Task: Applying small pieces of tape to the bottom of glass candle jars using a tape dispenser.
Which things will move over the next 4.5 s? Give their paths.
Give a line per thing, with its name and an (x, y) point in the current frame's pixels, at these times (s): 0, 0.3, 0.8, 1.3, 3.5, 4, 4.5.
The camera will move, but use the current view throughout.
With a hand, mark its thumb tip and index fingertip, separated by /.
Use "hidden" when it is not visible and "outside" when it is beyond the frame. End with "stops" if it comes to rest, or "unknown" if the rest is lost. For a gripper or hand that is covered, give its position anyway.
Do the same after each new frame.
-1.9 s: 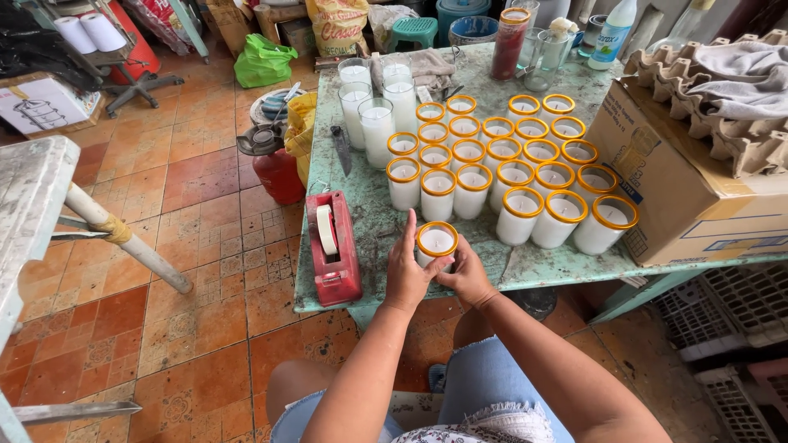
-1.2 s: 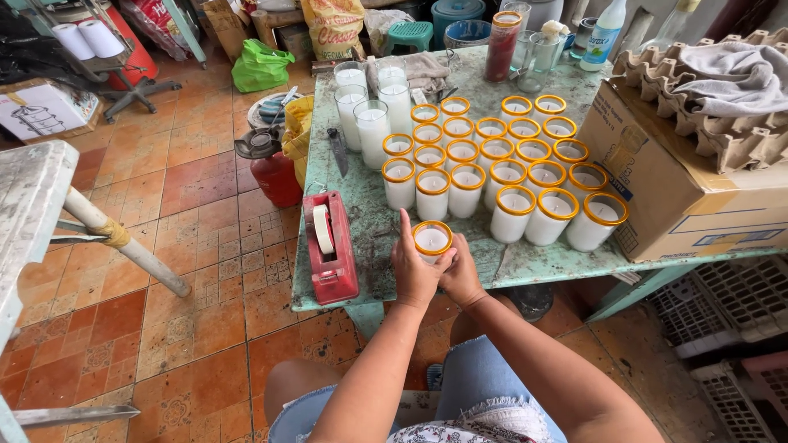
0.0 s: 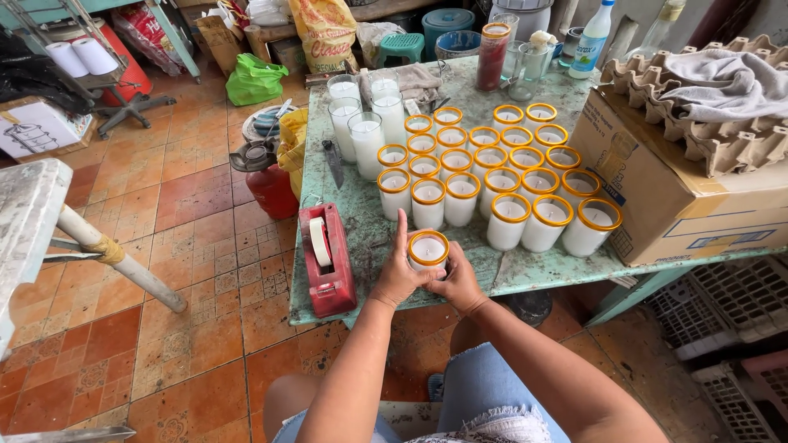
white candle jar with orange rim: (427, 252) (426, 253) (426, 255) (425, 258) (477, 120) stops
left hand: (445, 276)/(395, 211) (452, 265)/(388, 216) (442, 275)/(383, 220) (426, 282)/(389, 232) unknown
right hand: (417, 282)/(430, 246) (412, 279)/(427, 251) (416, 290)/(422, 241) (417, 292)/(428, 232) (468, 139)/(473, 113) (472, 140)/(485, 111) (470, 146)/(479, 99)

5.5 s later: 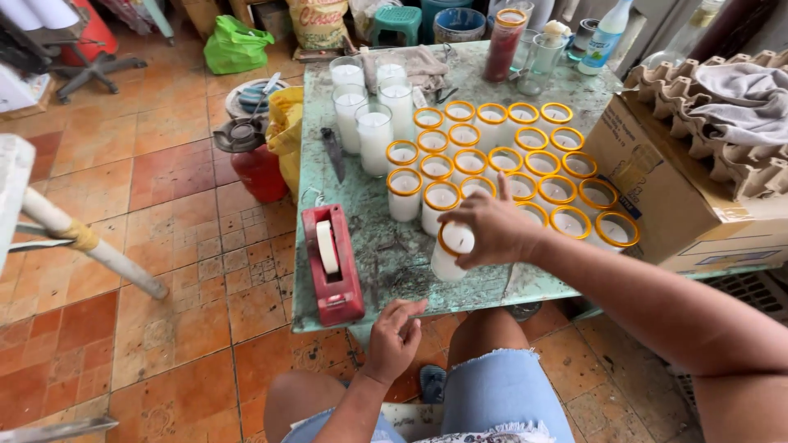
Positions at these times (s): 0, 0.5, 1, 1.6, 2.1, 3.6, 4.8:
white candle jar with orange rim: (453, 250) (442, 270) stops
left hand: (418, 322)/(426, 302) (374, 369)/(381, 348) (316, 280)/(316, 285) (338, 294)/(335, 306) (343, 313)/(347, 320) (439, 280)/(424, 281) (431, 281)/(423, 278)
right hand: (459, 267)/(438, 223) (437, 303)/(417, 225) (362, 305)/(359, 282) (354, 299)/(358, 290) (356, 297)/(358, 287) (433, 300)/(419, 253) (440, 286)/(421, 257)

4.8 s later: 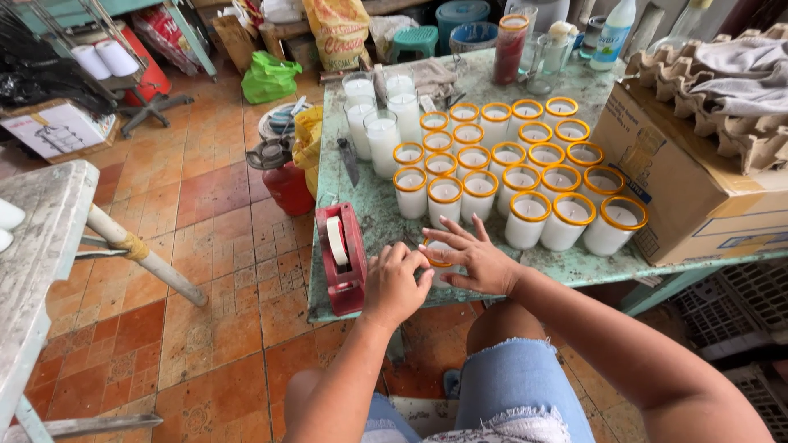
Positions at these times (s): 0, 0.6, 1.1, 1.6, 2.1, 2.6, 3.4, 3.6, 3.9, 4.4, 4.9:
left hand: (431, 275)/(423, 271) (422, 276)/(413, 261) (423, 277)/(415, 279) (431, 286)/(422, 291) (419, 262)/(413, 266) (426, 258)/(407, 256) (464, 272)/(409, 224) (456, 278)/(404, 224) (447, 283)/(410, 220) (447, 279)/(405, 227) (468, 270)/(407, 221)
right hand: (440, 280)/(421, 251) (436, 281)/(419, 252) (438, 275)/(420, 253) (439, 275)/(420, 253) (441, 274)/(420, 253) (442, 272)/(420, 252) (426, 280)/(443, 235) (432, 290)/(436, 238) (440, 294)/(434, 239) (435, 294)/(433, 240) (428, 279)/(450, 235)

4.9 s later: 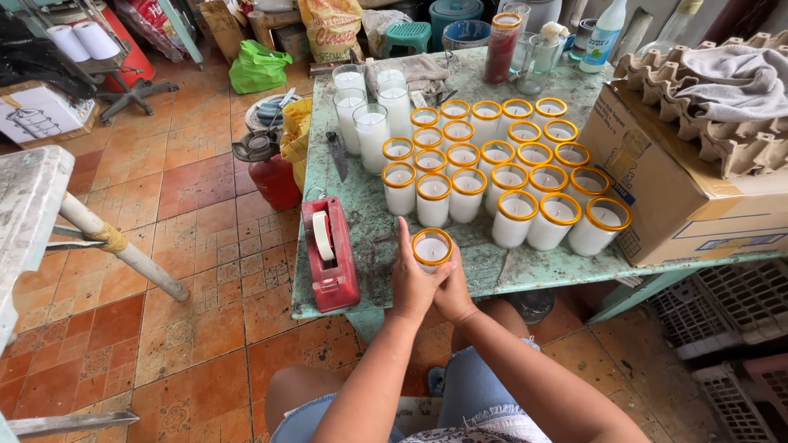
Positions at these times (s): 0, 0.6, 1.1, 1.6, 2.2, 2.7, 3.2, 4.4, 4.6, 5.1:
left hand: (455, 266)/(395, 216) (377, 291)/(354, 260) (309, 286)/(292, 269) (328, 263)/(325, 272) (328, 304)/(332, 312) (336, 293)/(341, 302) (404, 296)/(394, 297) (430, 261)/(415, 262) (430, 261)/(411, 260) (416, 263)/(405, 263)
right hand: (416, 274)/(438, 231) (419, 285)/(453, 224) (415, 288)/(474, 241) (345, 292)/(343, 276) (343, 291)/(347, 281) (372, 314)/(365, 277) (436, 279)/(411, 234) (427, 274)/(412, 242) stops

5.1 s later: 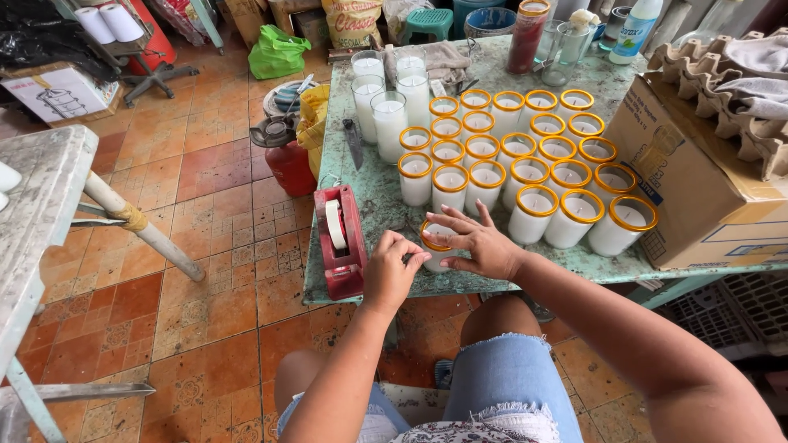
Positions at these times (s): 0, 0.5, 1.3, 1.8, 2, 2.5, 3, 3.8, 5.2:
left hand: (427, 255)/(417, 256) (428, 248)/(405, 229) (465, 264)/(411, 210) (446, 269)/(409, 206) (437, 274)/(404, 211) (456, 273)/(419, 219) (460, 263)/(422, 217) (474, 264)/(408, 215) (467, 259)/(419, 215)
right hand: (439, 267)/(424, 238) (434, 279)/(424, 237) (421, 266)/(441, 224) (432, 282)/(434, 231) (434, 281)/(436, 230) (432, 276)/(437, 226) (424, 277)/(444, 229) (428, 268)/(450, 226) (426, 266)/(451, 228)

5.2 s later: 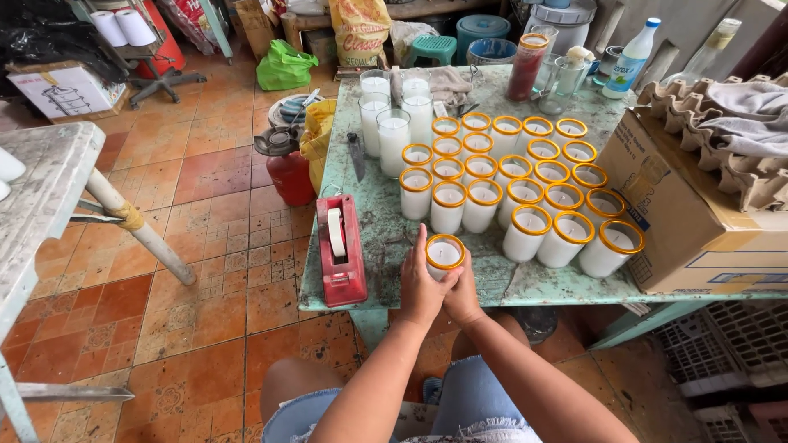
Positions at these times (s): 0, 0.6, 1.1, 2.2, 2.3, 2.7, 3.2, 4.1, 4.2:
white candle jar with orange rim: (443, 256) (447, 260) (446, 262) (520, 112) (518, 116) (509, 134) (502, 145) (506, 163) (506, 163)
left hand: (463, 271)/(419, 226) (449, 280)/(411, 219) (415, 272)/(398, 229) (412, 273)/(403, 253) stops
right hand: (422, 276)/(449, 241) (430, 294)/(438, 242) (444, 298)/(458, 222) (509, 119)/(535, 87) (504, 124)/(532, 95) (493, 141)/(516, 123) (486, 151)/(510, 139) (494, 177)/(508, 127) (495, 175)/(510, 124)

